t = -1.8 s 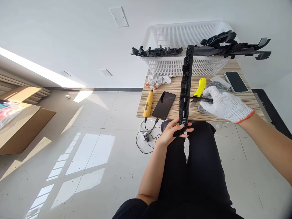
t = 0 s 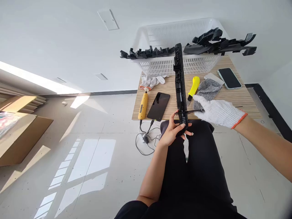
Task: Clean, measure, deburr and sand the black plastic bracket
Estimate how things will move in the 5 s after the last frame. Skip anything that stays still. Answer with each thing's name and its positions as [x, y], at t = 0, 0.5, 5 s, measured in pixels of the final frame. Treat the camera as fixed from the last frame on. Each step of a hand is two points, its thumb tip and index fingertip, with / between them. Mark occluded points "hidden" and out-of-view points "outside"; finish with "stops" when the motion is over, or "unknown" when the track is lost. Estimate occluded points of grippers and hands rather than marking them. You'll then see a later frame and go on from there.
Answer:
long black plastic bracket: [180, 88] [182, 98] [177, 84]
left hand: [186, 124]/[177, 110] [184, 121]/[175, 109] [183, 107]/[176, 95]
right hand: [196, 111]/[196, 96] [208, 107]/[201, 110] unknown

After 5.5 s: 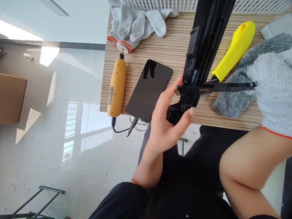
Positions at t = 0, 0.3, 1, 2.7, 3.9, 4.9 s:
long black plastic bracket: [205, 41] outside outside hidden hidden outside
black caliper: hidden [233, 90] [247, 94] [241, 87] hidden [266, 99]
left hand: [198, 108]/[187, 81] [194, 109]/[180, 74] [207, 103]/[195, 77] unknown

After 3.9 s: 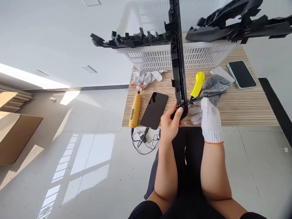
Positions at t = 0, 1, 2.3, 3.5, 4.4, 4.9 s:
long black plastic bracket: [178, 56] [190, 60] [193, 63] [196, 65] [194, 62] [192, 61]
left hand: [182, 107]/[179, 100] [190, 111]/[179, 98] [190, 111]/[174, 97] [190, 111]/[183, 106] [190, 110]/[179, 100] [190, 110]/[185, 104]

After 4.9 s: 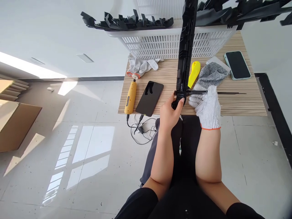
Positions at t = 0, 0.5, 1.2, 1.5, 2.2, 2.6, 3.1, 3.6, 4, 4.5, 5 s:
long black plastic bracket: [186, 47] [181, 48] [186, 51] [190, 52] [190, 52] [189, 53] [189, 53] [189, 53] [183, 53] [186, 55] [192, 42]
black caliper: [206, 92] [208, 92] [210, 92] [210, 93] [208, 93] [210, 94] [212, 94] [213, 95] [210, 97] [209, 93] [211, 94]

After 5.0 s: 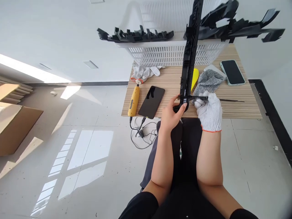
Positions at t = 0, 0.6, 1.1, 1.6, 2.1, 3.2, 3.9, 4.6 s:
black caliper: [209, 99] [219, 85] [221, 72] [219, 73] [217, 72] [218, 75] [218, 76] [215, 76]
right hand: [210, 91]/[207, 96] [226, 77]/[216, 82] [227, 62]/[220, 68] [219, 60]/[219, 69] [214, 61]/[213, 69] [212, 65]/[211, 74] [215, 65]/[210, 70] [217, 63]/[211, 70]

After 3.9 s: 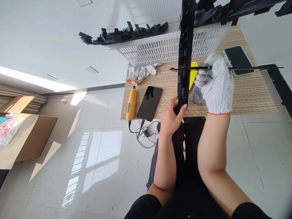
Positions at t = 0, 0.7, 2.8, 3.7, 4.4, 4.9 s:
long black plastic bracket: [185, 49] [186, 47] [186, 48] [187, 48] [195, 50] [194, 51]
black caliper: [219, 68] [216, 68] [213, 73] [219, 72] [224, 75] [224, 74]
right hand: [215, 55]/[210, 62] [217, 53]/[211, 62] [221, 66]/[231, 57] [212, 66]/[219, 60] [217, 66]/[242, 54] [227, 64]/[235, 57]

